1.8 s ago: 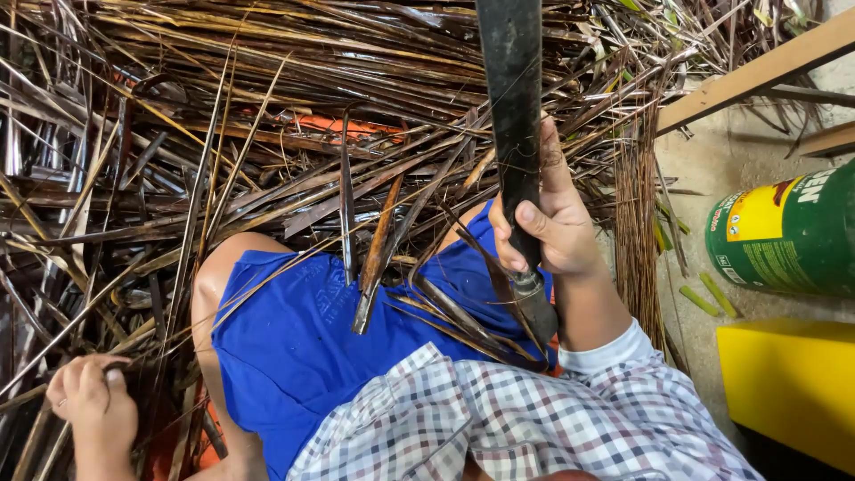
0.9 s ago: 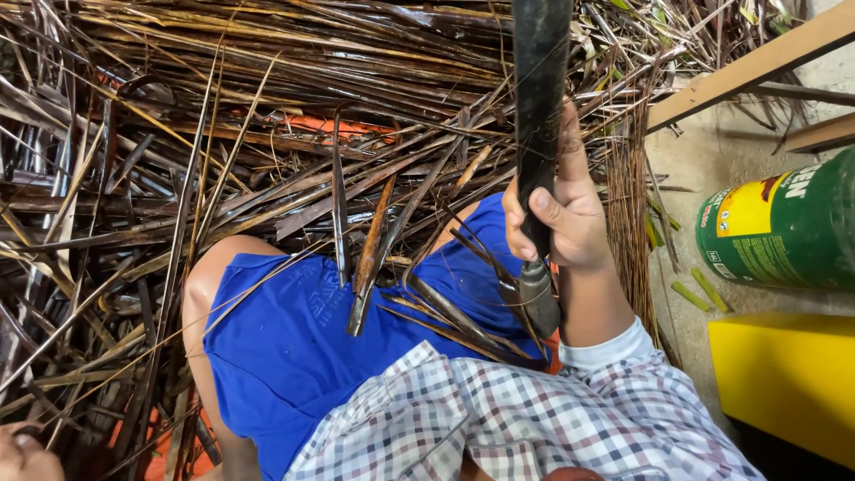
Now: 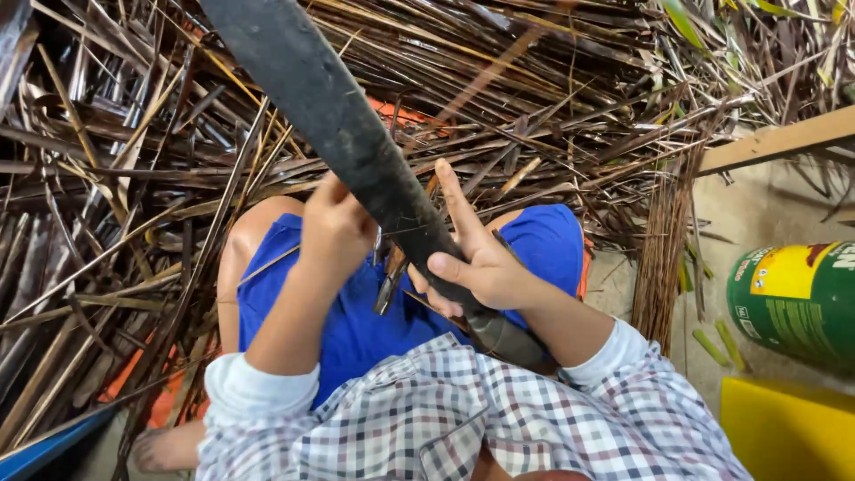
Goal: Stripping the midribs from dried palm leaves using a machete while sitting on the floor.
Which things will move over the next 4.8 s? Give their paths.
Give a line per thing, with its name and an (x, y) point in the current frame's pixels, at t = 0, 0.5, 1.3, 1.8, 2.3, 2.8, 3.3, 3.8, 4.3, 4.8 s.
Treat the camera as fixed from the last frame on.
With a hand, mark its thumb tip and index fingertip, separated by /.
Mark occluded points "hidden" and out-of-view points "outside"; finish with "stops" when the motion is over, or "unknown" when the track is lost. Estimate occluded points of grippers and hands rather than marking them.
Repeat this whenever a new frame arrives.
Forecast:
machete: (367, 160) (401, 160) (485, 155) (528, 158) (497, 155) (444, 164) (487, 168) (529, 168) (451, 165) (514, 172)
dried palm leaf midrib: (461, 100) (521, 127) (460, 185) (458, 186) (568, 118) (548, 164) (526, 173) (484, 192) (529, 179) (472, 202)
left hand: (365, 194)/(383, 170) (396, 210)/(411, 207) (371, 238)/(386, 223) (352, 245)/(362, 218) (472, 205)/(483, 176) (443, 208)/(459, 212) (434, 215)/(451, 215) (413, 234)/(427, 230) (406, 232)/(418, 231) (391, 241)/(401, 236)
right hand: (430, 261)/(438, 163) (449, 259)/(448, 175) (497, 235)/(517, 137) (530, 226)/(564, 134) (512, 247)/(534, 150) (478, 267)/(492, 174) (501, 252)/(516, 158) (533, 239)/(560, 148) (489, 273)/(502, 178) (520, 256)/(544, 152)

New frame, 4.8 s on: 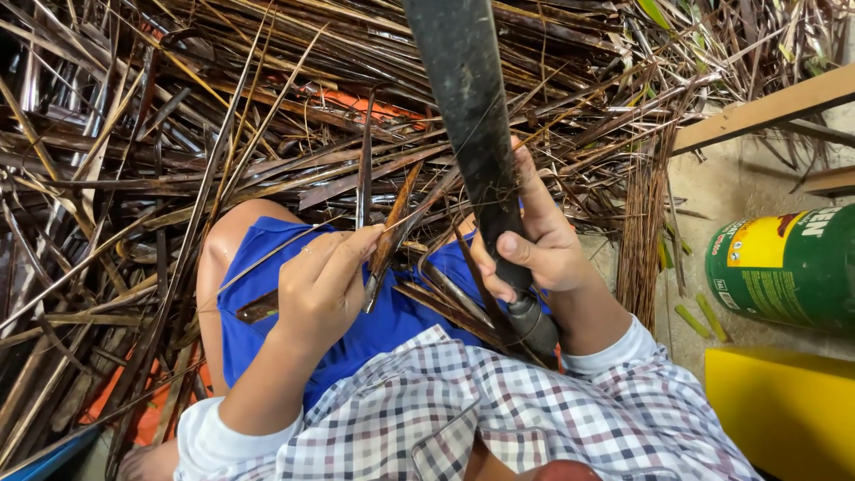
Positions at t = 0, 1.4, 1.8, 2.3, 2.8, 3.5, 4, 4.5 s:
machete: (486, 158) (548, 158) (560, 158) (578, 159) (574, 155) (586, 156) (587, 152) (606, 149)
dried palm leaf midrib: (448, 191) (448, 212) (444, 217) (439, 220) (443, 219) (422, 225) (398, 230) (380, 237)
left hand: (368, 236)/(378, 231) (321, 263)/(339, 266) (305, 266)/(323, 271) (280, 275)/(301, 283) (292, 270)/(309, 278) (243, 283)/(269, 279) (198, 290)/(227, 294) (169, 296)/(198, 305)
right hand: (497, 243)/(515, 136) (547, 229)/(583, 135) (557, 225)/(595, 129) (572, 224)/(616, 132) (567, 231)/(611, 128) (573, 229)/(623, 132) (575, 230)/(623, 133) (590, 224)/(644, 129)

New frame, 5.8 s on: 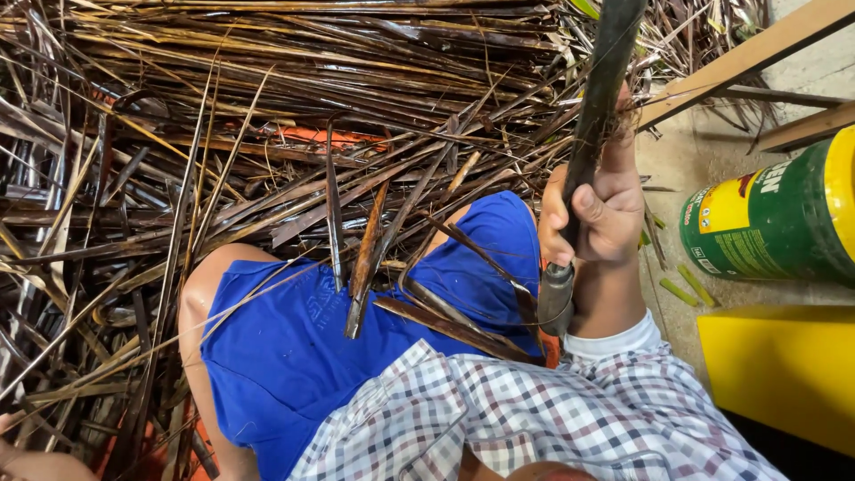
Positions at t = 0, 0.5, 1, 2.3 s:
machete: (588, 140) (527, 144) (426, 156) (491, 144)
dried palm leaf midrib: hidden (309, 205) (323, 254) (293, 268)
right hand: (579, 194)/(626, 104) (526, 222)/(530, 139) (469, 253)/(456, 165) (504, 243)/(525, 142)

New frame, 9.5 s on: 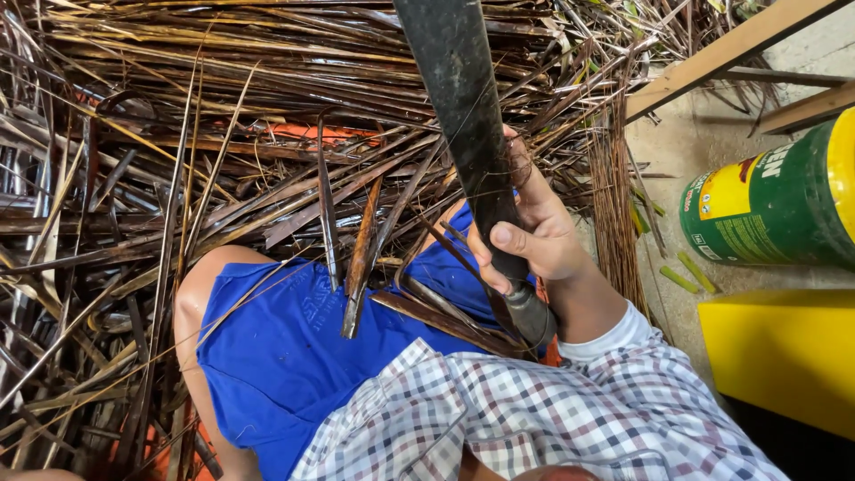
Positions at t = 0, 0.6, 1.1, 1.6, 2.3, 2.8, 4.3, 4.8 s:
machete: (477, 147) (517, 143) (391, 181) (376, 198) (383, 218) (346, 235) (295, 268) (340, 243)
dried palm leaf midrib: hidden hidden hidden (324, 210) (357, 234) (344, 270) (312, 311) (322, 292)
right hand: (496, 232)/(511, 135) (513, 209)/(555, 113) (438, 270)/(418, 182) (409, 262)/(388, 186) (414, 282)/(394, 202) (406, 307)/(379, 258) (391, 325)/(372, 323) (410, 310)/(383, 293)

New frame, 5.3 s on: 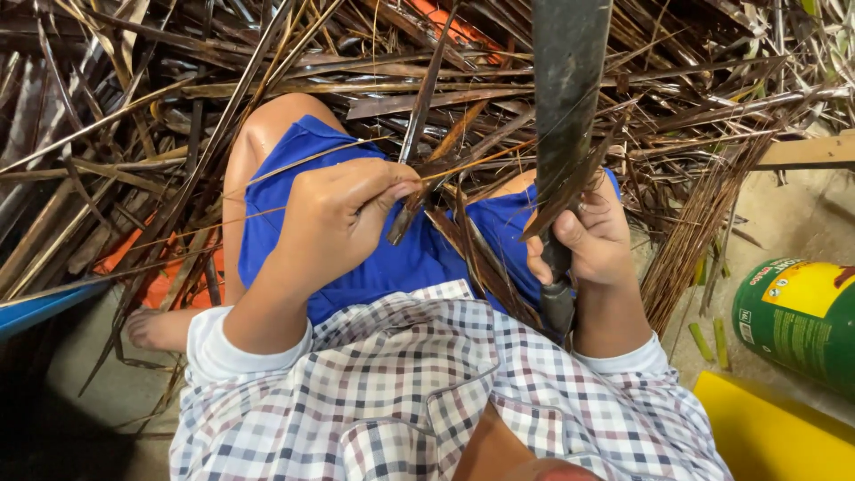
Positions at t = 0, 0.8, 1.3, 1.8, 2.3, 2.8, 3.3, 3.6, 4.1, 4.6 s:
machete: (564, 138) (390, 138) (470, 116) (510, 141) (478, 177) stops
dried palm leaf midrib: (441, 174) (407, 177) (432, 168) (372, 132) hidden hidden hidden hidden hidden hidden
left hand: (411, 179)/(421, 187) (392, 177)/(397, 193) (408, 173)/(418, 175) (352, 139)/(353, 138) (399, 167)/(412, 163) (457, 178)/(467, 170) (331, 102)/(317, 109) (342, 175)/(334, 152) (376, 161)/(364, 146) (402, 172)/(367, 173)
right hand: (561, 220)/(564, 181) (468, 254)/(452, 247) (512, 238)/(498, 208) (517, 160)/(518, 143) (499, 185)/(516, 148) (555, 213)/(539, 201) (643, 383)/(639, 380) (656, 314)/(662, 313) (563, 43)/(554, 37) (543, 70)/(538, 63)

